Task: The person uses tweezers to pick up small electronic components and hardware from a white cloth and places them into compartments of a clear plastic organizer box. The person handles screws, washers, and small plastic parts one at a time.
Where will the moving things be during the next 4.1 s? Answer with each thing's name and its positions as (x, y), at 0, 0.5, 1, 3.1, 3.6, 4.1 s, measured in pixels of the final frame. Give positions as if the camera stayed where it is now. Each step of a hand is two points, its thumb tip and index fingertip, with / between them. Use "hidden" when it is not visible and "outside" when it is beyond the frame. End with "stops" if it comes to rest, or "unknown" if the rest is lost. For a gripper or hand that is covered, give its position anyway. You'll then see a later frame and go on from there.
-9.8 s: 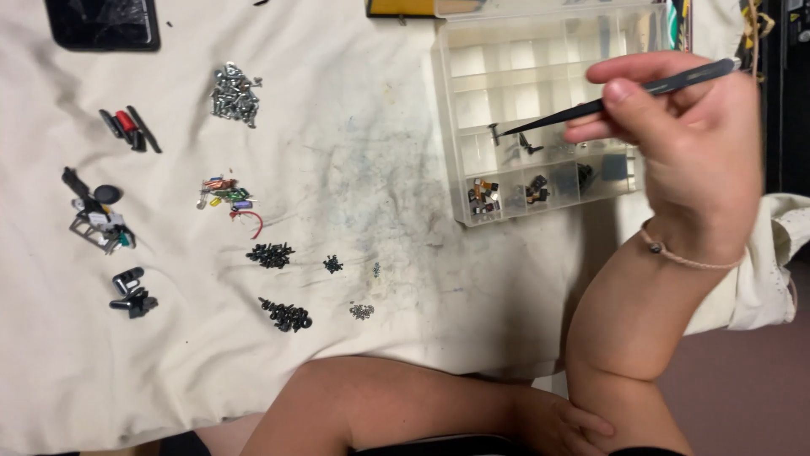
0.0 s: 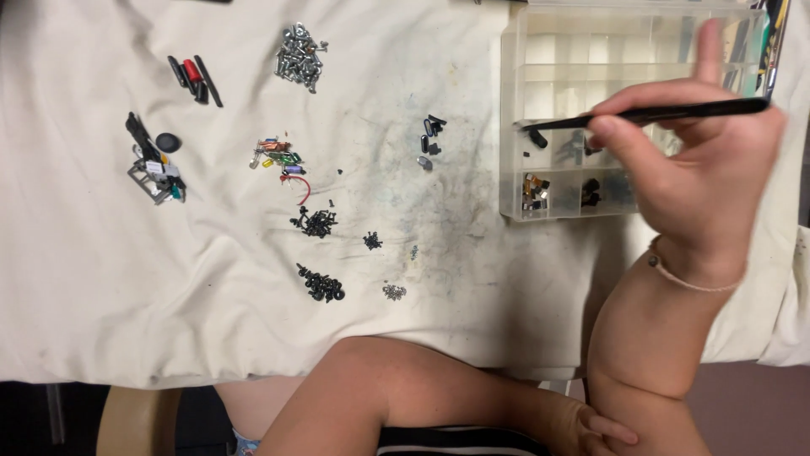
black tweezers: (645, 115) (679, 131) (676, 92) (595, 151) (505, 138) (672, 120)
small silver button: (525, 127) (534, 145) (543, 163) stops
thin black plastic strip: (438, 119) (438, 119) (438, 119) (438, 119) (439, 130) (534, 118)
right hand: (592, 107)/(602, 117) (636, 126)/(648, 130) (626, 84)/(643, 78) (553, 132)/(556, 139) (481, 132)/(486, 133) (624, 101)/(639, 112)

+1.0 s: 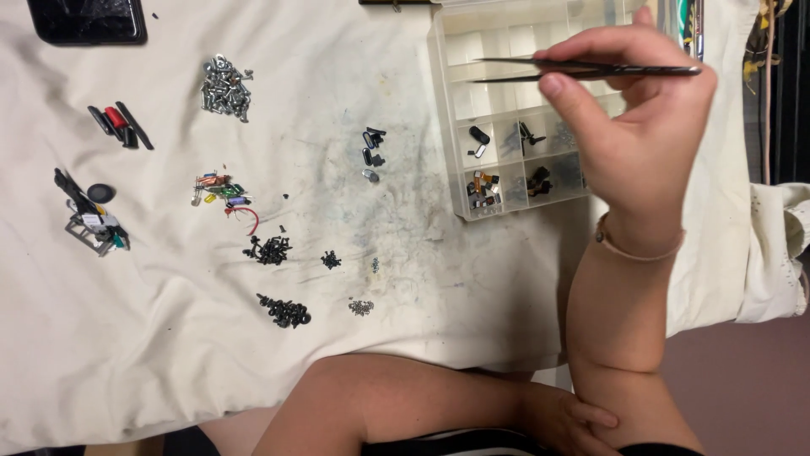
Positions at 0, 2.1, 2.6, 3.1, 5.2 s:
black tweezers: (587, 71) (512, 140) (436, 136) (587, 99) (633, 108)
thin black plastic strip: (376, 130) (376, 130) (377, 136) (466, 111) (487, 169)
small black plastic clip: (378, 160) (378, 160) (378, 160) (378, 160) (511, 120)
right hand: (540, 69)/(554, 61) (471, 127)/(475, 133) (412, 134)/(417, 134) (539, 86)/(555, 95) (582, 94)/(589, 103)

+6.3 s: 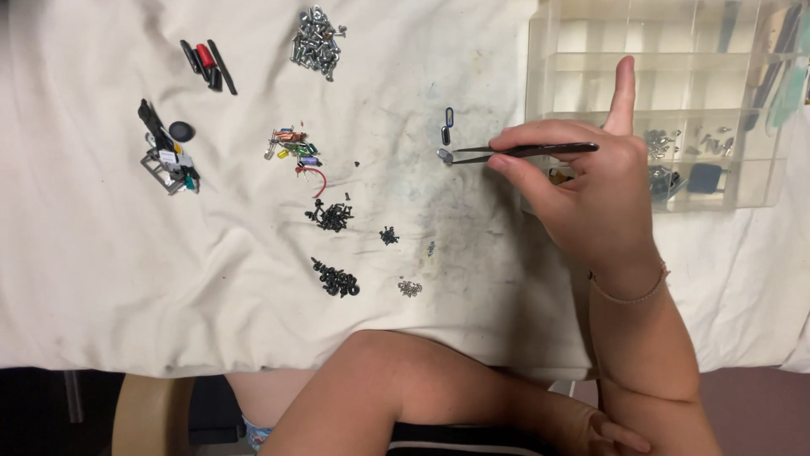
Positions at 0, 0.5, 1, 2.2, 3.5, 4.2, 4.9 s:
black tweezers: (525, 151) (534, 136) (726, 95) (732, 101) (613, 99) (572, 131) (538, 126)
small round gray part: (444, 156) (443, 149) (591, 108) hidden hidden hidden hidden
dark oval ring: (449, 117) (449, 117) (449, 117) (449, 117) (489, 117) hidden hidden
right hand: (489, 153)/(501, 156) (502, 135)/(507, 148) (728, 81)/(745, 75) (677, 103)/(693, 99) (572, 95)/(584, 104) (539, 118)/(552, 132) (507, 120)/(517, 128)

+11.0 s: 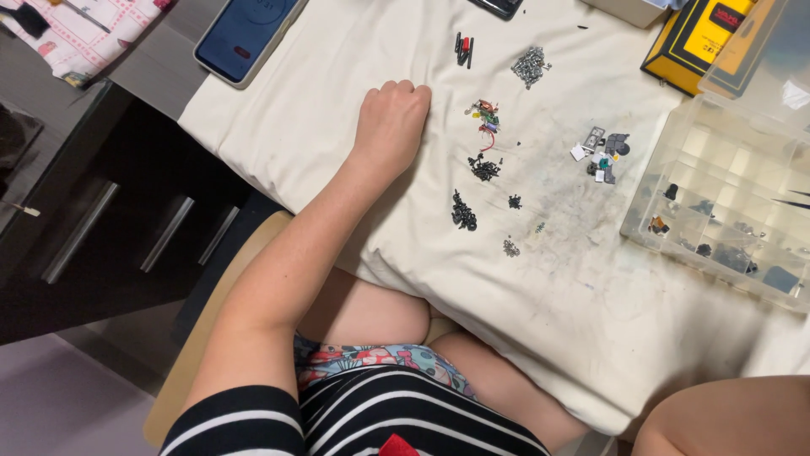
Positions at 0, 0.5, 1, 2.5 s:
left hand: (393, 120)/(410, 119) (386, 123)/(402, 121) (546, 132)/(553, 140) unknown

